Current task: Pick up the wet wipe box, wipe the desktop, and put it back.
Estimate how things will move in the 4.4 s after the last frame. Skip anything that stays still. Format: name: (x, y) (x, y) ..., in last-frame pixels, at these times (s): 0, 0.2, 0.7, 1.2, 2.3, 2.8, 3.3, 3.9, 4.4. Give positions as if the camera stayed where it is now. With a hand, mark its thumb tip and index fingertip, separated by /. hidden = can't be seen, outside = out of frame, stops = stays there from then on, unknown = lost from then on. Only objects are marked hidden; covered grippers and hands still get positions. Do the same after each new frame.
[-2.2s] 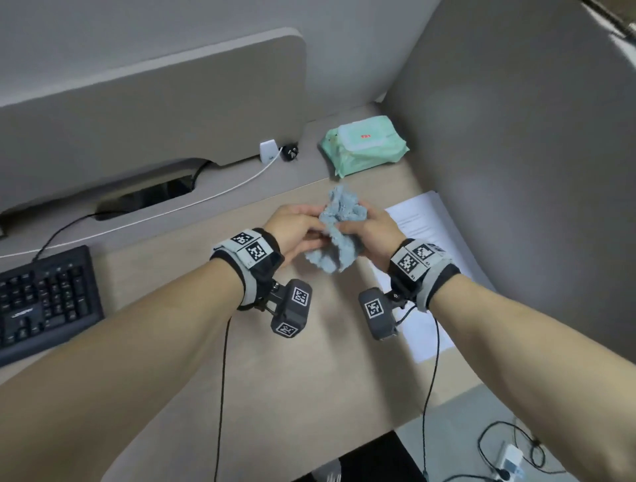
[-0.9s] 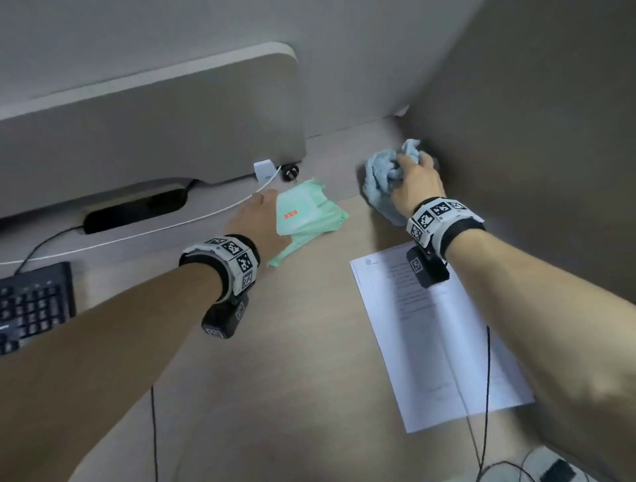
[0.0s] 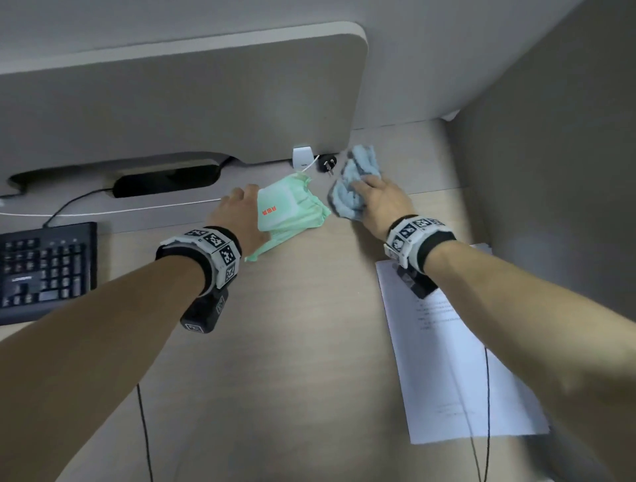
light blue cloth: (353, 179) (424, 160) (421, 194) (397, 196) (453, 210) (329, 224) (217, 245) (210, 230) (232, 222)
green wet wipe pack: (286, 209) (287, 209) (287, 211) (287, 214) (413, 162) (418, 159) stops
left hand: (267, 235)/(255, 196) (266, 235)/(254, 197) (266, 238)/(254, 198) (267, 242)/(253, 204) (395, 178)/(401, 136) (251, 225)/(246, 208) (136, 292)/(136, 270) (134, 289)/(134, 280) (124, 294)/(134, 279)
right hand: (365, 211)/(356, 186) (410, 184)/(424, 165) (417, 217)/(418, 202) (396, 231)/(396, 197) (477, 224)/(478, 192) (347, 229)/(342, 196) (214, 290)/(215, 247) (209, 270)/(209, 224) (218, 268)/(226, 227)

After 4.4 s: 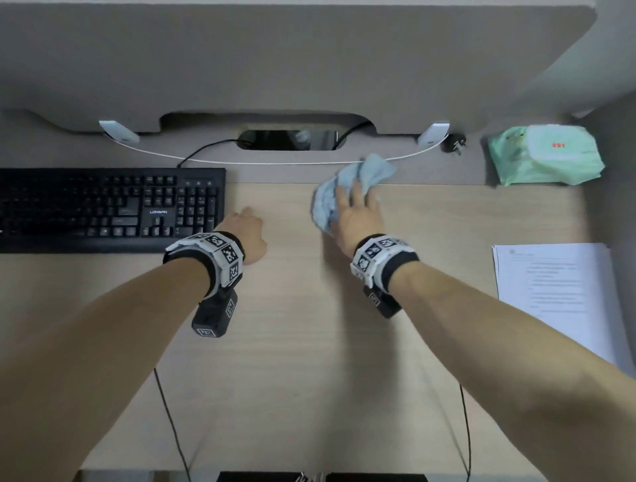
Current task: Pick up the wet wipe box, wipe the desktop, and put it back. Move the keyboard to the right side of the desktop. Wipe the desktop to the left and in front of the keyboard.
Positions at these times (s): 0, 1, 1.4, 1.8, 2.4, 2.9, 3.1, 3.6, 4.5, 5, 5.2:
light blue cloth: (346, 189) (212, 281) (212, 281) (212, 281) (212, 281) (212, 281) (212, 281) (212, 281) (283, 235) (279, 197) (295, 168)
black keyboard: (107, 210) (167, 202) (177, 203) (178, 184) (378, 222) (425, 231) (423, 235) (462, 238) (492, 235) stops
left hand: (252, 241)/(253, 230) (14, 217)/(3, 209) (5, 203)/outside outside (261, 188)/(256, 207) (381, 203)/(355, 231) (383, 206)/(360, 239) (314, 213)/(303, 226) (133, 271)/(132, 242) (135, 255)/(126, 220) (131, 257)/(127, 220)
right hand: (330, 231)/(339, 193) (196, 212)/(225, 216) (194, 196)/(217, 208) (197, 165)/(229, 182) (505, 213)/(511, 247) (586, 224)/(598, 249) (578, 229)/(593, 249) (446, 216)/(464, 207) (271, 256)/(286, 228) (264, 223)/(279, 184) (272, 192)/(294, 159)

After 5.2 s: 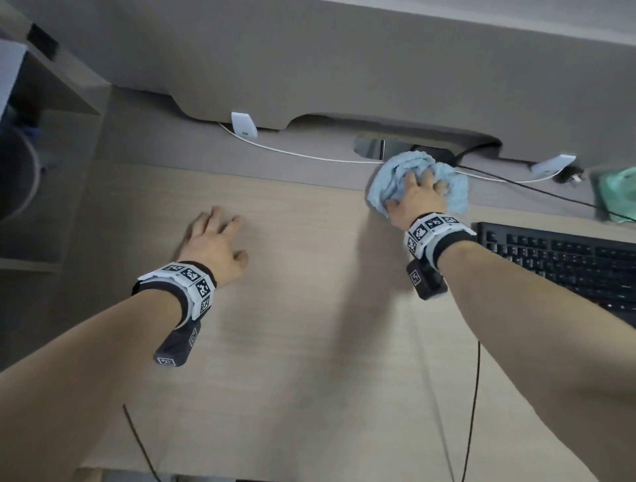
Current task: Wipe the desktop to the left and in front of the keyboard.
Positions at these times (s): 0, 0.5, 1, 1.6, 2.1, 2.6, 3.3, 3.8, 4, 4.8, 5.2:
light blue cloth: (412, 181) (404, 185) (276, 233) (224, 229) (252, 247) (301, 244) (304, 232) (207, 152) (137, 187) (106, 184) (196, 164)
left hand: (243, 253)/(238, 215) (241, 250)/(239, 212) (196, 251)/(188, 216) (87, 288)/(80, 256) (95, 289)/(85, 255) (117, 262)/(89, 251) (145, 255)/(120, 236) (129, 260)/(117, 232) (114, 264)/(117, 238) (113, 272)/(118, 246) (109, 269)/(118, 242)
right hand: (389, 202)/(412, 171) (390, 209)/(401, 179) (285, 256)/(274, 228) (218, 267)/(216, 227) (232, 286)/(239, 246) (274, 281)/(287, 242) (273, 265)/(290, 226) (195, 190)/(189, 156) (154, 219)/(129, 194) (120, 218)/(94, 189) (188, 201)/(181, 166)

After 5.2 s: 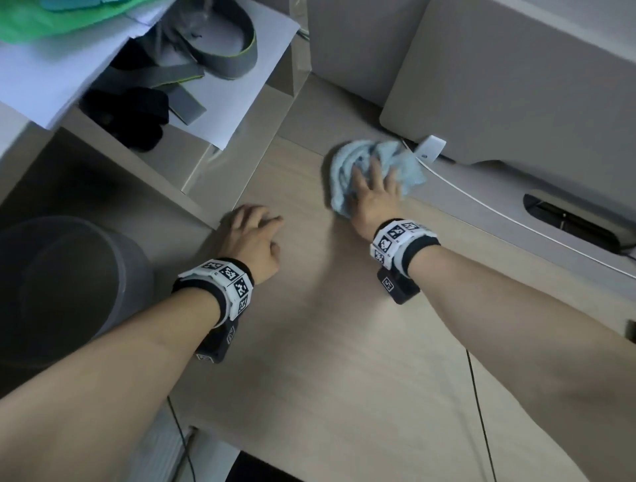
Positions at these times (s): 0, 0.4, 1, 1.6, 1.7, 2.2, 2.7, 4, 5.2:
light blue cloth: (370, 171) (352, 176) (246, 237) (323, 245) (384, 232) (251, 279) (234, 287) (396, 357) (351, 425)
left hand: (272, 246)/(282, 222) (247, 245)/(258, 216) (192, 329)/(191, 288) (184, 334)/(188, 290) (185, 335)/(188, 292) (145, 422)/(155, 381) (128, 450)/(138, 402) (218, 453)/(194, 403) outside/(270, 434)
right hand: (351, 203)/(355, 168) (332, 204)/(339, 172) (255, 279)/(231, 250) (313, 280)/(306, 245) (361, 258)/(368, 225) (254, 325)/(233, 287) (229, 334)/(213, 297) (378, 397)/(380, 357) (369, 465)/(352, 426)

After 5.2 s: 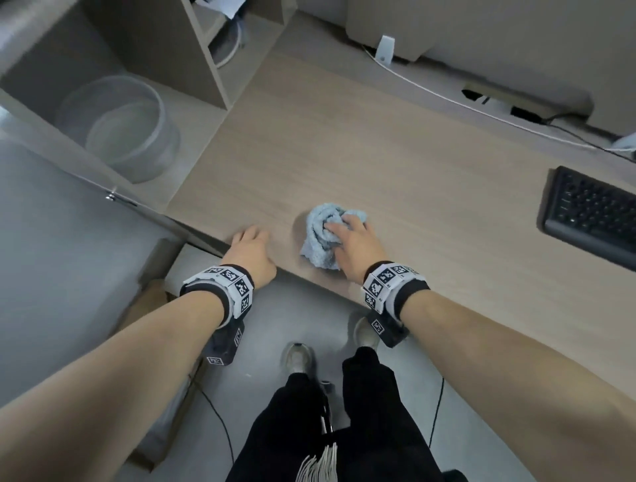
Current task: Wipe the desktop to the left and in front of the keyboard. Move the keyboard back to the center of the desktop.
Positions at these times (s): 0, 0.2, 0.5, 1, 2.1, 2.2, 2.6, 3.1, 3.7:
light blue cloth: (329, 233) (270, 197) (228, 176) (235, 178) stops
black keyboard: (592, 216) (592, 216) (592, 216) (592, 216) outside outside (592, 173) (394, 95) (358, 77)
left hand: (263, 262)/(267, 236) (219, 247)/(219, 234) (185, 247)/(184, 235) (328, 183)/(327, 178) (578, 186)/(539, 192) (575, 183)/(536, 189) (510, 126)/(463, 138) (334, 58)/(310, 77) (304, 56)/(292, 56)
right hand: (341, 247)/(328, 225) (284, 212)/(268, 191) (239, 198)/(217, 171) (405, 165)/(408, 147) outside outside outside (468, 121)/(488, 145) (427, 108)/(446, 132)

